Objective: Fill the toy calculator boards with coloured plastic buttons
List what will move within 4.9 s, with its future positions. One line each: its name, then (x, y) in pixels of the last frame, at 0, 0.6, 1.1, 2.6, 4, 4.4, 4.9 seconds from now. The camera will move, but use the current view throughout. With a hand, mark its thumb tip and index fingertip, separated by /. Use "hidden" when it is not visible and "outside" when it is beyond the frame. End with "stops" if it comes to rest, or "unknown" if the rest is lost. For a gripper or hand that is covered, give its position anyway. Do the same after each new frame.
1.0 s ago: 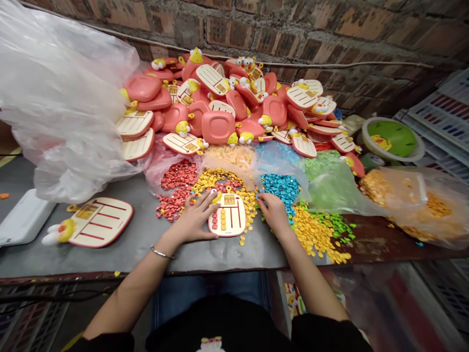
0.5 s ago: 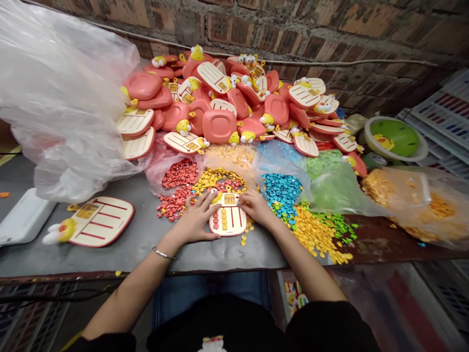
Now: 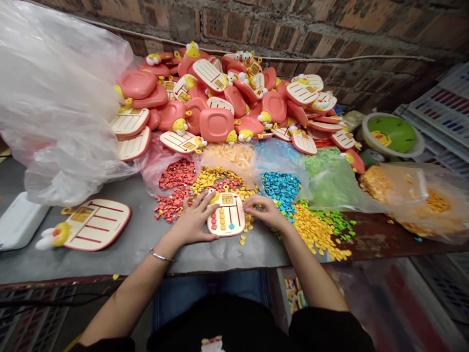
right hand: (245, 208)/(244, 211) (237, 197)/(235, 198) (234, 205)/(234, 200) (260, 194)/(256, 192) (232, 207)/(228, 205) (232, 216)/(225, 208) (269, 193)/(266, 192)

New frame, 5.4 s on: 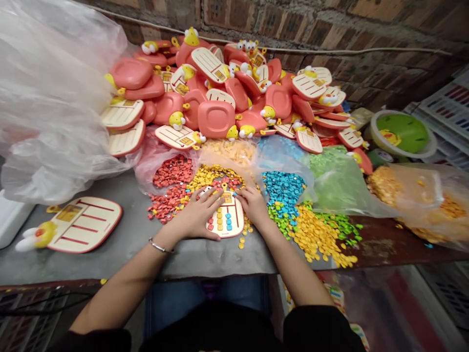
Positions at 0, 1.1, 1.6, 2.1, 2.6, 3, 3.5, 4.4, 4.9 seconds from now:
right hand: (235, 196)/(232, 195) (264, 216)/(261, 216) (264, 218)/(259, 218) (234, 195)/(233, 199) (266, 210)/(262, 210) (254, 201)/(251, 198) (232, 196)/(231, 199) (254, 202)/(249, 205) (232, 197)/(234, 197)

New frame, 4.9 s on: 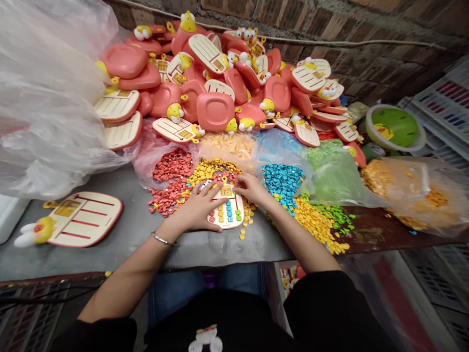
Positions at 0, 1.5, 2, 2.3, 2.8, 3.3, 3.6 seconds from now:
right hand: (233, 190)/(235, 190) (251, 205)/(251, 208) (256, 223)/(250, 225) (257, 228)/(250, 230) (241, 192)/(240, 196) (233, 189)/(236, 190) (232, 190)/(233, 185)

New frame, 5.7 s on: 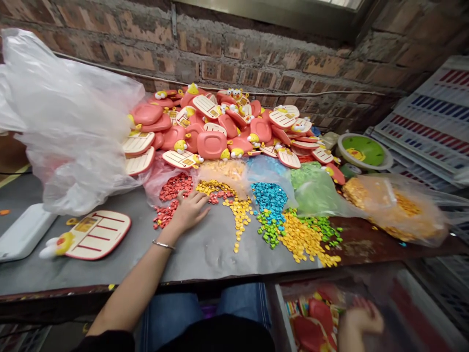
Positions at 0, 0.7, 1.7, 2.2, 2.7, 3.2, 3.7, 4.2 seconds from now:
cream and red toy calculator board: (289, 158) (287, 158) (218, 230) (218, 232) (220, 232) (219, 234) (223, 235) (224, 235)
red plastic button: hidden hidden hidden hidden hidden hidden (205, 222) (205, 233)
left hand: (208, 206)/(212, 200) (207, 206)/(210, 201) (192, 198)/(195, 201) (192, 210)/(203, 209) (209, 251)/(212, 214) (210, 251)/(212, 213) (212, 253)/(213, 215) (213, 251)/(216, 217)
right hand: (366, 278)/(358, 271) (276, 157)/(284, 155) (204, 255)/(198, 238) (228, 199)/(224, 200) (224, 210)/(223, 214) (213, 224)/(208, 213) (212, 229)/(203, 214) (220, 212)/(216, 209)

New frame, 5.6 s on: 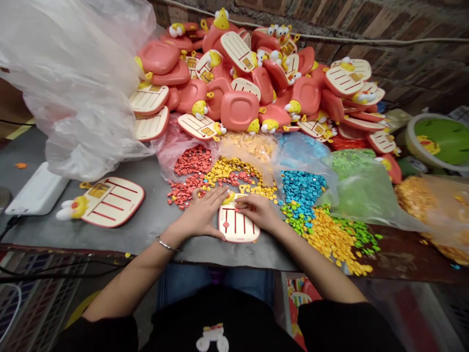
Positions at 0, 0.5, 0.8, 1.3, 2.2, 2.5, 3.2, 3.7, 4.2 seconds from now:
red plastic button: (236, 204) (227, 226) stops
red plastic button: hidden hidden hidden hidden (250, 205) (230, 205) (227, 220) stops
red plastic button: hidden hidden hidden hidden hidden hidden hidden (254, 209) (229, 205)
left hand: (229, 240)/(231, 194) (229, 239)/(231, 193) (228, 239)/(234, 194) (230, 241)/(234, 198) (228, 242)/(235, 200) (230, 241)/(234, 197) (229, 243)/(230, 205) (230, 243)/(232, 206) (230, 240)/(234, 201)
right hand: (239, 208)/(234, 203) (247, 183)/(243, 182) (252, 180)/(246, 179) (249, 189)/(244, 187) (250, 210)/(246, 206) (232, 211)/(226, 204) (245, 183)/(243, 186) (253, 209)/(254, 212) (228, 209)/(225, 201)

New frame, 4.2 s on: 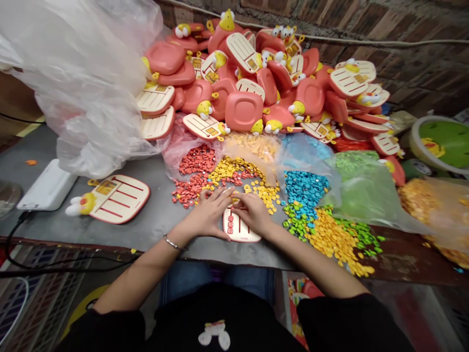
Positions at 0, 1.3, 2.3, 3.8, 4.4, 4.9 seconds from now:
yellow plastic button: hidden hidden (256, 203) (239, 230) stops
right hand: (231, 208)/(228, 200) (235, 174)/(231, 177) (258, 207)/(255, 210) (259, 197)/(257, 195) (257, 211)/(252, 212) (235, 209)/(234, 213)

